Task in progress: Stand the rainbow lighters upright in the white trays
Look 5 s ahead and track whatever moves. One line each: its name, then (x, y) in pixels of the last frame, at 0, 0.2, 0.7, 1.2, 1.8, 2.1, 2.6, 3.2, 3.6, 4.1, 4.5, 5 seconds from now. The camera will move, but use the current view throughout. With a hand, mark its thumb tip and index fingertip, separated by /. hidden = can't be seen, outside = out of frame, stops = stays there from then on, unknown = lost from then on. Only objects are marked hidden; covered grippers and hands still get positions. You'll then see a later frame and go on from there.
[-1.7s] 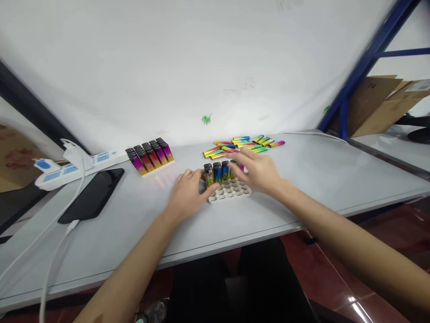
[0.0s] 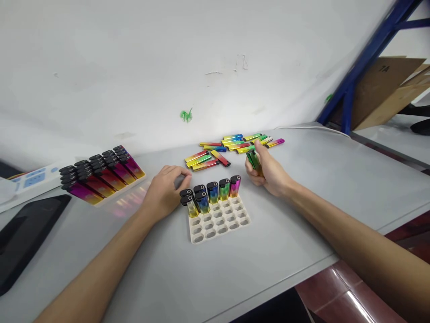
green and yellow lighter: (253, 161) (256, 162) (256, 162) (251, 163) (234, 183) (217, 199) stops
red and yellow lighter: (220, 158) (220, 158) (220, 158) (220, 158) (220, 158) (220, 158) (220, 158) (220, 158) (220, 158) (227, 161) (231, 160) (245, 161)
right hand: (252, 140)/(253, 167) (250, 149)/(259, 169) (250, 149)/(259, 170) (243, 152)/(245, 163) (240, 176)/(245, 170) (222, 204)/(219, 195) (221, 200)/(217, 193) (222, 199)/(217, 192) (237, 165)/(231, 154) (227, 171)/(235, 165) (236, 167)/(241, 166) (241, 147)/(238, 155)

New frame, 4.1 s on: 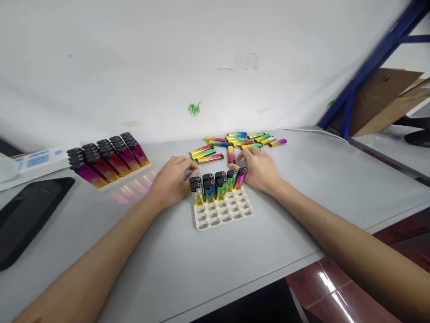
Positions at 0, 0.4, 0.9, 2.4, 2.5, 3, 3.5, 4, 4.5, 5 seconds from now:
red and yellow lighter: (231, 156) (236, 155) (250, 156) (256, 156) (256, 158) (264, 147) (233, 185) stops
left hand: (198, 171)/(198, 174) (198, 170)/(197, 174) (197, 171)/(198, 174) (199, 172)/(199, 176) (198, 172)/(198, 176) (198, 173)/(198, 176) (199, 172)/(198, 176) (197, 173)/(198, 175) (192, 183)/(198, 176) (192, 183)/(199, 176)
right hand: (231, 165)/(239, 161) (240, 162)/(245, 162) (248, 142)/(244, 151) (253, 140)/(254, 164) (252, 139)/(251, 161) (270, 134)/(269, 128) (231, 187)/(233, 178) (253, 154)/(253, 145) (258, 156)/(256, 147) (257, 148)/(263, 149)

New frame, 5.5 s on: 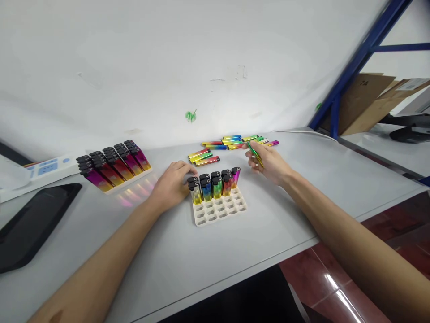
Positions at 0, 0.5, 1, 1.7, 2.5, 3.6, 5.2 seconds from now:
green and yellow lighter: (255, 154) (253, 157) (251, 159) (248, 170) (237, 183) stops
purple and yellow lighter: (271, 144) (271, 144) (271, 144) (271, 144) (271, 144) hidden (254, 164)
right hand: (248, 142)/(250, 150) (250, 143)/(256, 162) (248, 144)/(252, 165) (248, 159)/(251, 156) (262, 149)/(264, 145) unknown

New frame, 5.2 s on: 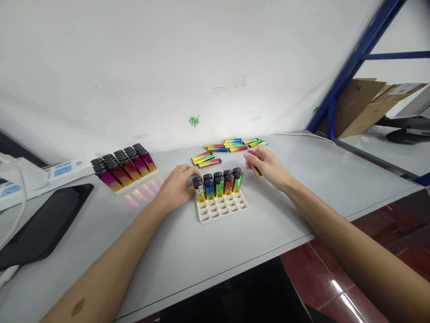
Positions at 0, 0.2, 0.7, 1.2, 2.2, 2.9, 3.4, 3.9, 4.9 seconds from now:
purple and yellow lighter: (254, 164) (256, 153) (204, 195) (201, 197) stops
blue and yellow lighter: hidden hidden hidden hidden (239, 157) (244, 154) (244, 149) (252, 147) (248, 154)
red and yellow lighter: (239, 148) (239, 148) (239, 148) (238, 151) (238, 159) (250, 164) stops
blue and yellow lighter: (218, 150) (218, 150) (218, 150) (222, 153) (228, 159) stops
blue and yellow lighter: hidden hidden hidden hidden (234, 153) (242, 157) stops
right hand: (246, 151)/(249, 159) (254, 145)/(256, 147) (202, 202)/(205, 195) (210, 153)/(213, 165) (233, 160)/(234, 152) (245, 155)/(247, 151) (247, 148)/(248, 146) (251, 132)/(248, 148) (245, 140)/(253, 159)

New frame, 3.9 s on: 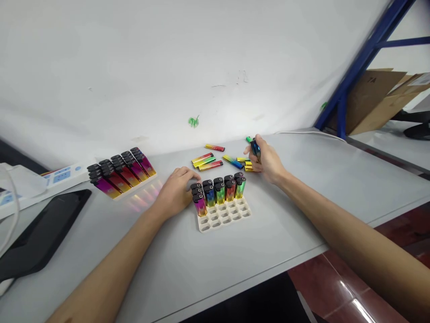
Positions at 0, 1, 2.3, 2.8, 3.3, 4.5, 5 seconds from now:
blue and yellow lighter: (255, 148) (251, 156) (269, 152) (212, 202) stops
red and yellow lighter: (251, 169) (251, 169) (251, 169) (251, 169) hidden (263, 168) (260, 153)
right hand: (254, 133)/(250, 150) (247, 141)/(256, 162) (269, 144)/(272, 148) (216, 204)/(215, 195) (212, 198)/(215, 195) (270, 171)/(272, 170) (258, 139)/(260, 151)

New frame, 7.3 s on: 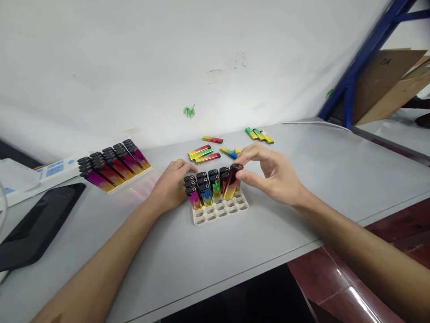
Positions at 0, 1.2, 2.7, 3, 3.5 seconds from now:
red and yellow lighter: (232, 183) (218, 191) stops
blue and yellow lighter: (229, 153) (229, 153) (258, 153) (255, 157) (258, 159)
right hand: (235, 175)/(235, 167) (225, 184)/(224, 181) (257, 139)/(258, 144) (254, 138)/(250, 153) (254, 142)/(259, 164)

